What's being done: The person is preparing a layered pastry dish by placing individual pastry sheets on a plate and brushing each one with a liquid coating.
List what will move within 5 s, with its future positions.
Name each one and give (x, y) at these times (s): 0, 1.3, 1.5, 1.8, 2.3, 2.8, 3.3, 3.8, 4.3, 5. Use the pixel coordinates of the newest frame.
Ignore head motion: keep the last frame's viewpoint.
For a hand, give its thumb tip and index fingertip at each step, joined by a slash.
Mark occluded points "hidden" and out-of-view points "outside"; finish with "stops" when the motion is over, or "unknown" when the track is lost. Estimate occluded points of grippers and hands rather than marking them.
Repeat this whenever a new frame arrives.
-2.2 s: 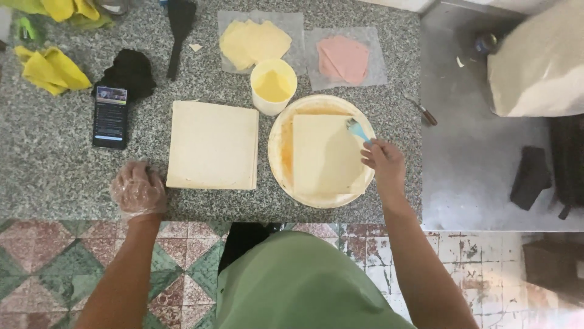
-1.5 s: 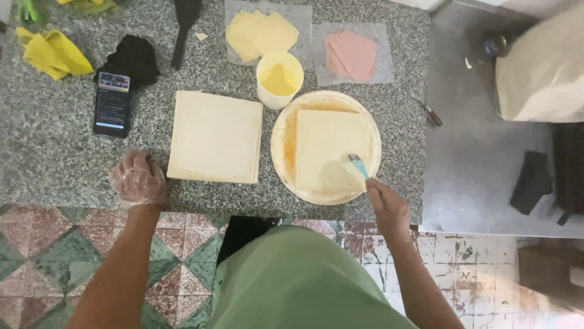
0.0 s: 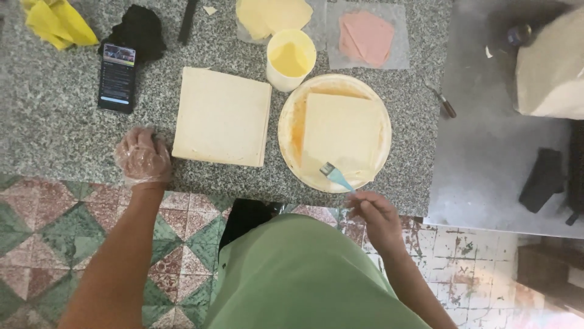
light blue pastry brush: (344, 184) (324, 185) (324, 188) (326, 198) (330, 201) (340, 199) (358, 203) (370, 202) (335, 194) (329, 181)
right hand: (362, 205)/(354, 195) (327, 191)/(313, 203) (328, 194)/(316, 209) (331, 204)/(320, 218) (336, 212)/(335, 226) (346, 209)/(341, 217) (363, 213)/(354, 220) (374, 214)/(364, 220) (345, 204)/(345, 200) (335, 188)/(340, 184)

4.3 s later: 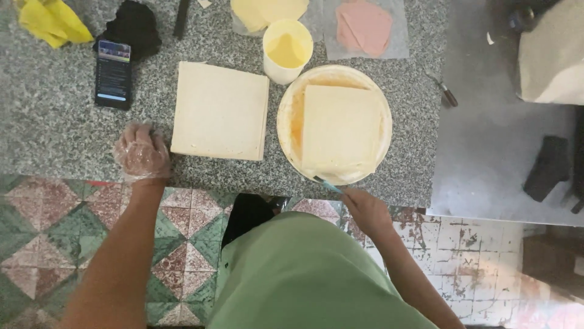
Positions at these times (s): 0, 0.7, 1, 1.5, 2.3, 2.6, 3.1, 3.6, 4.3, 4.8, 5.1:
light blue pastry brush: (333, 187) (327, 174) (350, 186) (374, 177) (387, 115) (341, 73) (338, 68) (375, 72) (414, 127) (346, 59) (293, 34)
right hand: (343, 197)/(343, 193) (333, 181)/(338, 177) (361, 195)/(363, 197) (397, 188)/(396, 190) (380, 119)/(384, 123) (338, 80)/(339, 75) (328, 74)/(332, 79) (367, 79)/(361, 77) (406, 133)/(397, 128) (348, 83)/(348, 71) (304, 47)/(300, 32)

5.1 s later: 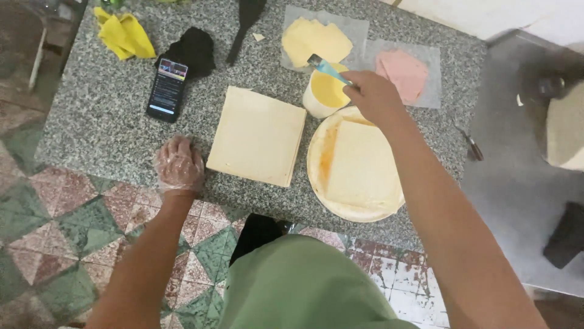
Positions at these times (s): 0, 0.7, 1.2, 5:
left hand: (196, 151)/(189, 141) (192, 149)/(186, 139) (190, 146)/(187, 138) (309, 39)/(315, 21)
right hand: (347, 90)/(344, 75) (414, 223)/(420, 212) (393, 260)/(392, 255) unknown

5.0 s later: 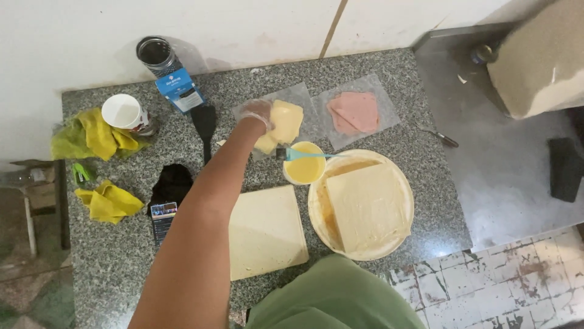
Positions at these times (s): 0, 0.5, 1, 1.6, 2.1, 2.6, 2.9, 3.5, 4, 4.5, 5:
yellow cheese slice: hidden (277, 115) (237, 120) (353, 237) (419, 238) (457, 234) (463, 197) (353, 189) (343, 189) (347, 190) (348, 195)
yellow cheese slice: hidden (275, 116) (234, 124) (341, 237) (400, 237) (411, 220) (366, 251) (320, 275) (303, 284) (289, 289) (285, 289)
left hand: (272, 124)/(269, 106) (267, 112)/(272, 109) (207, 118)/(237, 97) (340, 223)/(348, 214) (398, 228)/(389, 211) (410, 235)/(401, 219) (372, 254)/(360, 241) (322, 279)/(310, 273) (307, 285)/(296, 276) (292, 290)/(283, 280) (288, 290)/(278, 282)

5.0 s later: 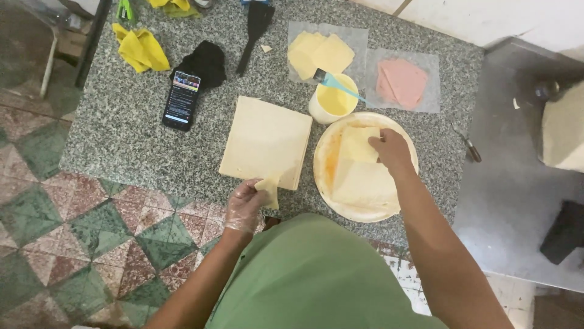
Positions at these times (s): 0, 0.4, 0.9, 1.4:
yellow cheese slice: (268, 192) (269, 192) (274, 191) (292, 188)
left hand: (270, 193)/(265, 183) (271, 193)/(268, 182) (276, 193)/(272, 181) (291, 195)/(290, 181)
right hand: (370, 140)/(380, 133) (344, 161)/(348, 141) (339, 165)/(346, 144) (320, 186)/(323, 152)

